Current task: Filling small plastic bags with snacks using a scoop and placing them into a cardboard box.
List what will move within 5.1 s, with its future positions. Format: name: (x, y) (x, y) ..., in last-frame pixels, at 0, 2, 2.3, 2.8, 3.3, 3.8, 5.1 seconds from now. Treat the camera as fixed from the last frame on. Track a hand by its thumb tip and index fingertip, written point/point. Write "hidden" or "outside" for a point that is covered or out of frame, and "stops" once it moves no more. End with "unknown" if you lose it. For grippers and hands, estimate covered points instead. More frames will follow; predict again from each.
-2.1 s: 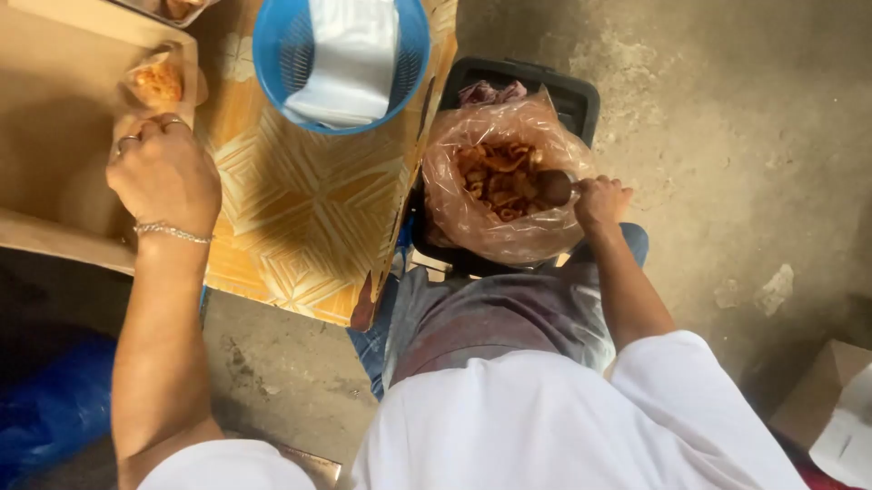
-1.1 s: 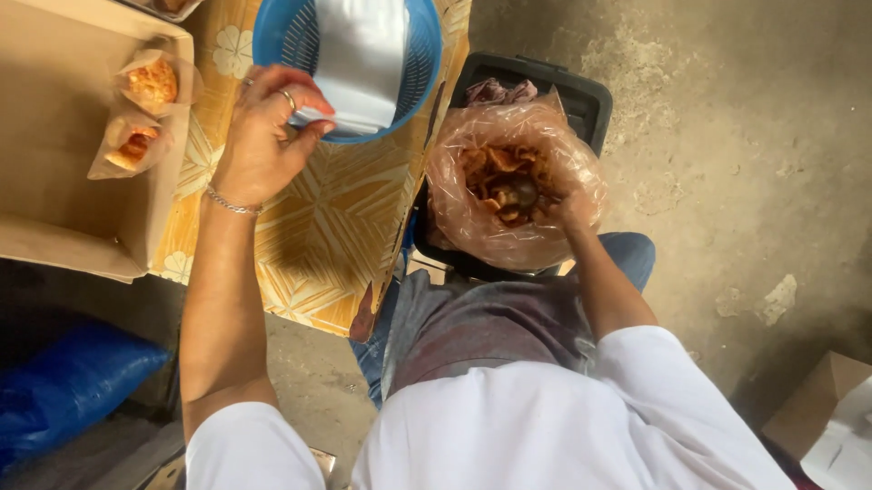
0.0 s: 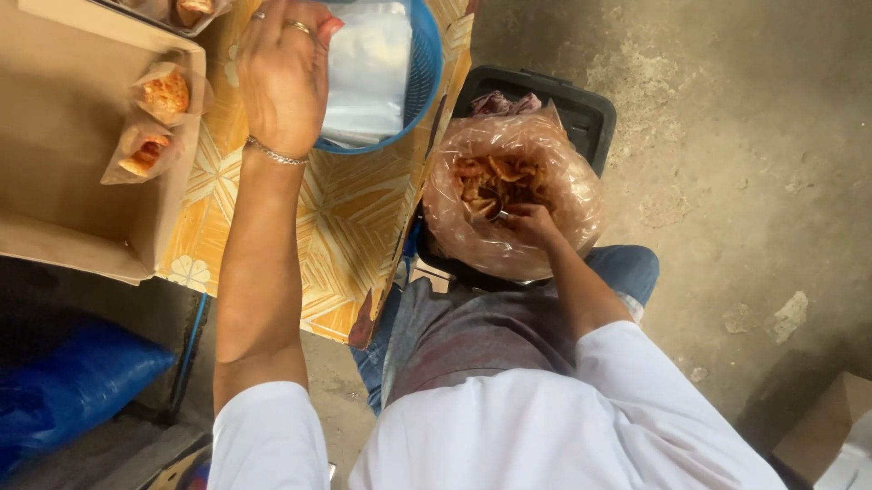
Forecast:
metal scoop: (490, 208) (497, 199) (503, 195) (502, 189) (578, 180) (556, 182) (531, 224)
small clear snack bag: (362, 68) (358, 97) (456, 242) (414, 329) (521, 237) (519, 231) (496, 199)
left hand: (335, 12)/(323, 25) (296, 7)/(318, 58) (414, 167)/(411, 167) (425, 372)/(421, 351) (525, 241)/(527, 232) (536, 229)/(533, 221) (512, 218)/(500, 174)
right hand: (506, 217)/(503, 210) (519, 216)/(516, 207) (530, 215)/(526, 204) (532, 214)/(528, 198) (637, 166)/(617, 157) (580, 165)/(583, 162) (519, 173)/(519, 156)

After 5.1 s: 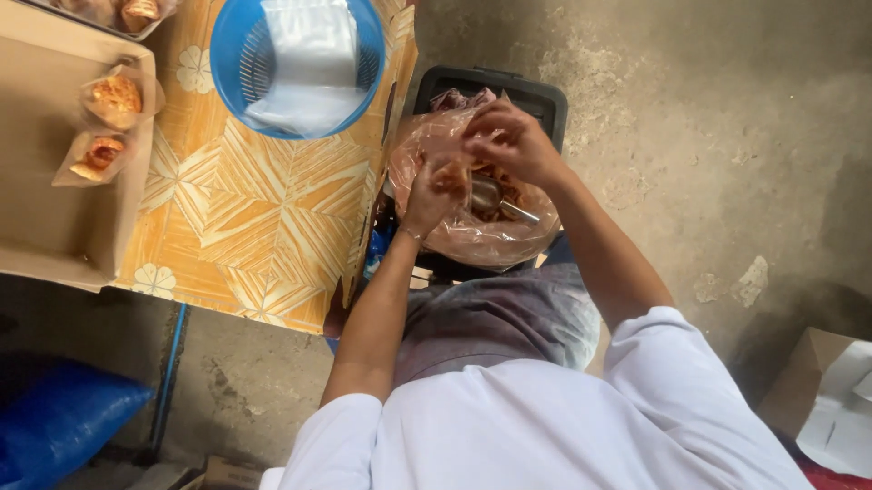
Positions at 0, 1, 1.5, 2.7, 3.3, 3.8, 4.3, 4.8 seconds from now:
small clear snack bag: (452, 180) (445, 201) (486, 217) (484, 220) (472, 204) (459, 209) outside (64, 83)
long fried snack piece: hidden hidden hidden hidden hidden (499, 130) (460, 176) hidden
left hand: (472, 199)/(456, 158) (460, 245)/(448, 196) (483, 284)/(473, 214) (493, 261)/(472, 197) (481, 236)/(476, 192) (469, 196)/(475, 181) outside (52, 76)/(30, 79)
right hand: (469, 150)/(468, 134) (471, 180)/(480, 178) (503, 173)/(504, 177) (504, 211)/(499, 210) (489, 199)/(481, 189) (521, 142)/(525, 118) (475, 172)/(473, 153) (506, 188)/(521, 175)

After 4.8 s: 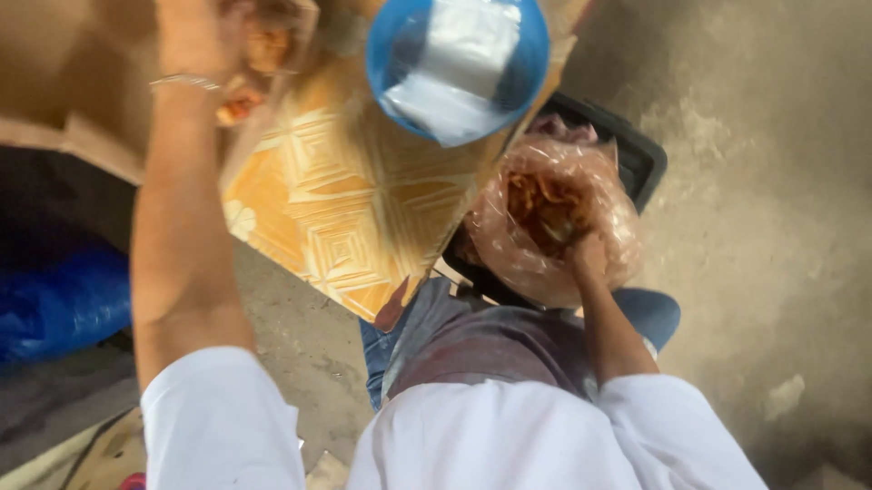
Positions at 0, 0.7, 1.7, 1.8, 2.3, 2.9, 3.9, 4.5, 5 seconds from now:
metal scoop: (559, 222) (573, 230) (539, 218) (534, 218) (537, 216) (607, 216) (598, 208) (583, 224) (576, 268)
small clear snack bag: hidden hidden (495, 84) (506, 83) (524, 192) (535, 261) (564, 239) (555, 229) (573, 240)
left hand: (226, 11)/(207, 8) (448, 172)/(464, 106) (458, 27)/(444, 29) (479, 22)/(452, 24) (530, 143)/(531, 145) (533, 251)/(530, 243) (562, 238)/(564, 237) (559, 234)/(563, 229) (574, 272)/(582, 194)
right hand: (580, 233)/(597, 224) (595, 241)/(590, 243) (538, 235)/(535, 229) (536, 234)/(535, 228) (561, 234)/(562, 227) (645, 234)/(643, 217) (609, 181)/(630, 190) (608, 239)/(609, 218) (574, 226)/(588, 223)

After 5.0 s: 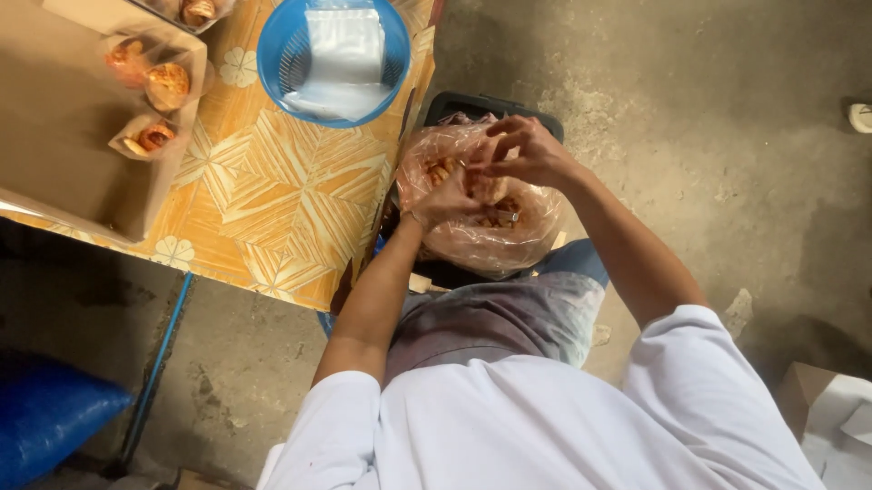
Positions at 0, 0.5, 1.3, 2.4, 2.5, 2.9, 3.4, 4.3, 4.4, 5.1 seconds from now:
metal scoop: (501, 215) hidden hidden hidden (480, 195) (482, 212) (468, 207) (460, 196) stops
small clear snack bag: (485, 184) (497, 212) (494, 217) (96, 77) (127, 88) (116, 89) stops
small clear snack bag: hidden hidden hidden hidden hidden hidden hidden (359, 66) (374, 61) (350, 38)
left hand: (500, 217)/(487, 152) (494, 258)/(501, 215) (502, 244)/(505, 198) (86, 69)/(83, 66) (118, 83)/(120, 73) (213, 74)/(157, 32) (340, 127)/(342, 84) (361, 92)/(345, 94) (357, 76)/(349, 78) (363, 22)/(309, 8)
right hand: (484, 174)/(496, 170) (514, 179)/(502, 175) (511, 207)/(502, 192) (524, 185)/(521, 181) (515, 193)/(512, 186) (497, 222)/(511, 207) (477, 207)/(475, 202) (472, 208)/(476, 201) (475, 210)/(479, 203) (480, 203)/(479, 197)

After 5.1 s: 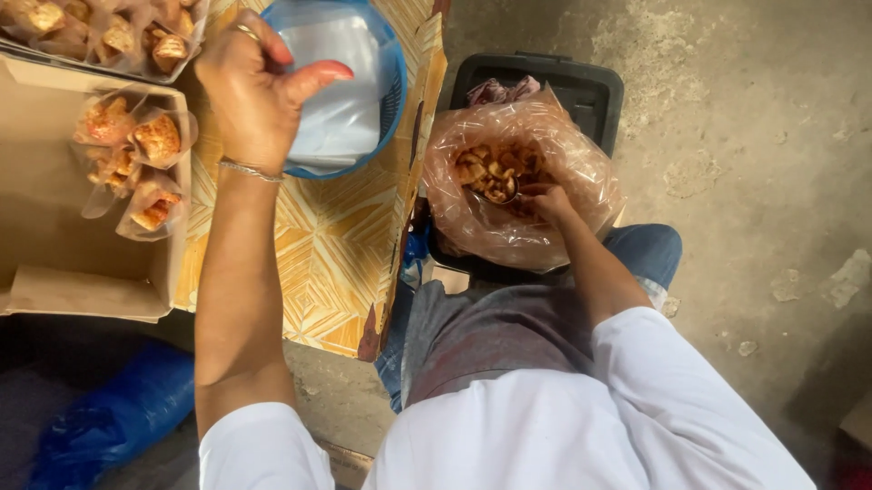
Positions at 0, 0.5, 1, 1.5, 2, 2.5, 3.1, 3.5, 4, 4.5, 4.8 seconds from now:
metal scoop: (500, 188) (500, 188) (486, 191) (494, 184) (551, 166) (539, 162) (548, 163) hidden hidden hidden hidden
small clear snack bag: (334, 95) (308, 64) (375, 160) (462, 283) (515, 219) (512, 207) (500, 206) (501, 199) (494, 232) (482, 243) (390, 241)
long fried snack piece: hidden hidden hidden hidden hidden hidden hidden hidden hidden (513, 193) (542, 139)
left hand: (343, 79)/(281, 68) (265, 8)/(251, 52) (258, 105)/(252, 102) (444, 321)/(430, 299) (513, 221)/(513, 210) (520, 200)/(519, 196) (501, 214)/(498, 213) (505, 193)/(498, 162) (518, 263)/(525, 208) (465, 226)/(502, 210) (385, 249)/(395, 185)
right hand: (520, 200)/(519, 190) (525, 200)/(524, 191) (506, 199)/(506, 187) (523, 198)/(523, 188) (605, 156)/(593, 142) (566, 129)/(559, 128) (572, 153)/(578, 148) (514, 194)/(516, 182) (526, 213)/(513, 187) (534, 173)/(511, 165) (565, 118)/(559, 103)

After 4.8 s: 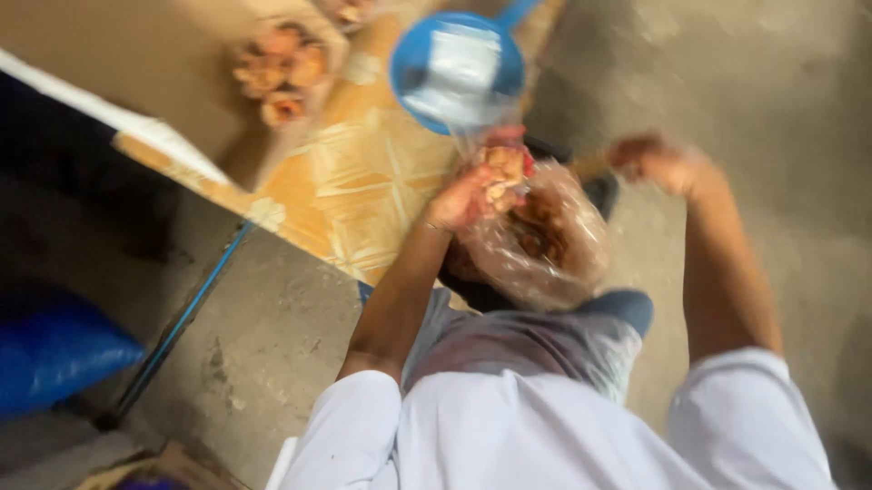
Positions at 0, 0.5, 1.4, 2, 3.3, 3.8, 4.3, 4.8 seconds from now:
metal scoop: hidden hidden (523, 251) (531, 245) (516, 218) (525, 215) (570, 200) (619, 176)
small clear snack bag: (499, 170) (207, 33) (262, 121) stops
small clear snack bag: hidden hidden hidden (469, 96) (523, 45) (531, 49) (561, 153) (574, 204)
left hand: (499, 169)/(516, 132) (210, 44)/(213, 49) (402, 108)/(380, 59) (478, 136)/(477, 103) (512, 41)/(526, 28) (519, 14)/(529, 7) (570, 180)/(562, 180) (565, 215)/(568, 209)
right hand: (616, 151)/(609, 145) (558, 231)/(555, 225) (534, 270)/(539, 266) (546, 249)/(536, 250) (530, 228)/(531, 225) (548, 228)/(550, 220) (607, 217)/(605, 204) (667, 160)/(653, 150)

